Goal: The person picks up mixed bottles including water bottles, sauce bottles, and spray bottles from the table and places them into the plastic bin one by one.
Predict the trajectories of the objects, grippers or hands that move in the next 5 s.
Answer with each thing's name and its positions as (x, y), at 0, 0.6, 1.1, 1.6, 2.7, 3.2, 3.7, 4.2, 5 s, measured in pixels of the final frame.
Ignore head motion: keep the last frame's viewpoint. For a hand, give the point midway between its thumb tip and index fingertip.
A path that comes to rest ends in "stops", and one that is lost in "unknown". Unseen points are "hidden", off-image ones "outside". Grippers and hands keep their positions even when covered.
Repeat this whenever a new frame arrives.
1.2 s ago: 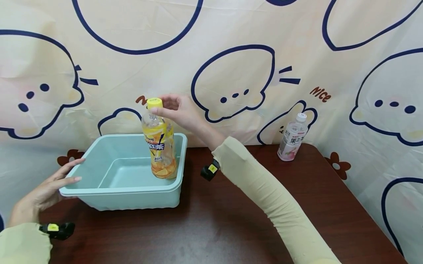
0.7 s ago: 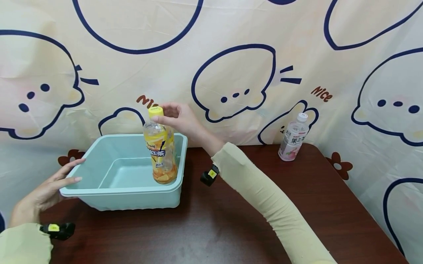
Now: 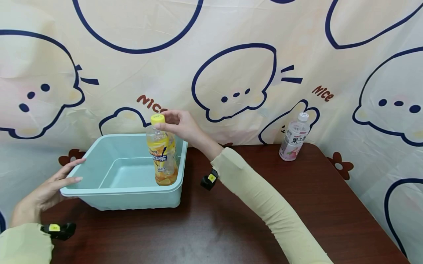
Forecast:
yellow-capped iced tea bottle: (162, 153) (162, 155) (163, 156) (163, 157) (163, 164) stops
right hand: (153, 120) (154, 125) (155, 127) (155, 128) (155, 138) (154, 141) stops

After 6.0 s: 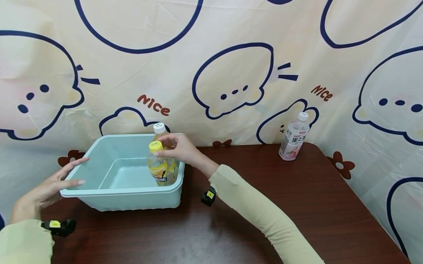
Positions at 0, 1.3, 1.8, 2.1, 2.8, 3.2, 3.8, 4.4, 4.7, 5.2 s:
right hand: (151, 147) (160, 138) (173, 128) (181, 121) (197, 116) (208, 113) (220, 110) (232, 107) (238, 106) (249, 103)

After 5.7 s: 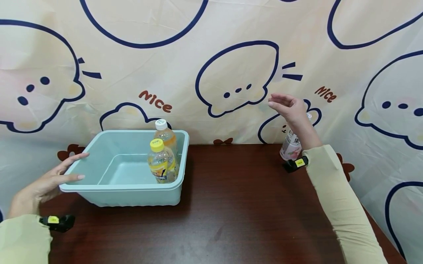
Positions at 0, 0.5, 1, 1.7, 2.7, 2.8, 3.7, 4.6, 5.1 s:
right hand: (265, 99) (280, 96) (292, 95) (303, 100) (305, 108) (304, 109) (300, 114) (299, 114) (299, 110)

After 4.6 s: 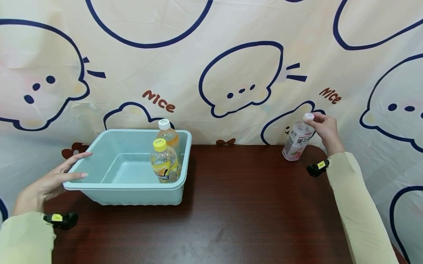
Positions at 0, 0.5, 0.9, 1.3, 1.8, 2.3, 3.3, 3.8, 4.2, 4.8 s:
pink-labeled peach tea bottle: (299, 138) (298, 135) (297, 133) (293, 130) (285, 125) (279, 122) (269, 115) (259, 112) (252, 111) (238, 106)
right hand: (302, 115) (303, 111) (302, 109) (300, 104) (291, 98) (285, 94) (274, 83) (265, 79) (256, 77) (244, 70)

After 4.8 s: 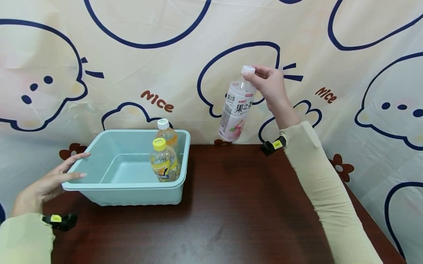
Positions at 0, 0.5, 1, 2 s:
pink-labeled peach tea bottle: (237, 106) (227, 103) (216, 99) (197, 89)
right hand: (242, 70) (233, 66) (223, 61) (206, 49)

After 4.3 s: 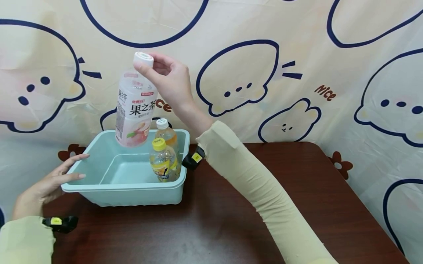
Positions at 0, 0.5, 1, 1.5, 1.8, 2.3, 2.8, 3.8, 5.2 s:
pink-labeled peach tea bottle: hidden (129, 117) (124, 133) (122, 143) (123, 148) (126, 155) (126, 160) (126, 169) (131, 172)

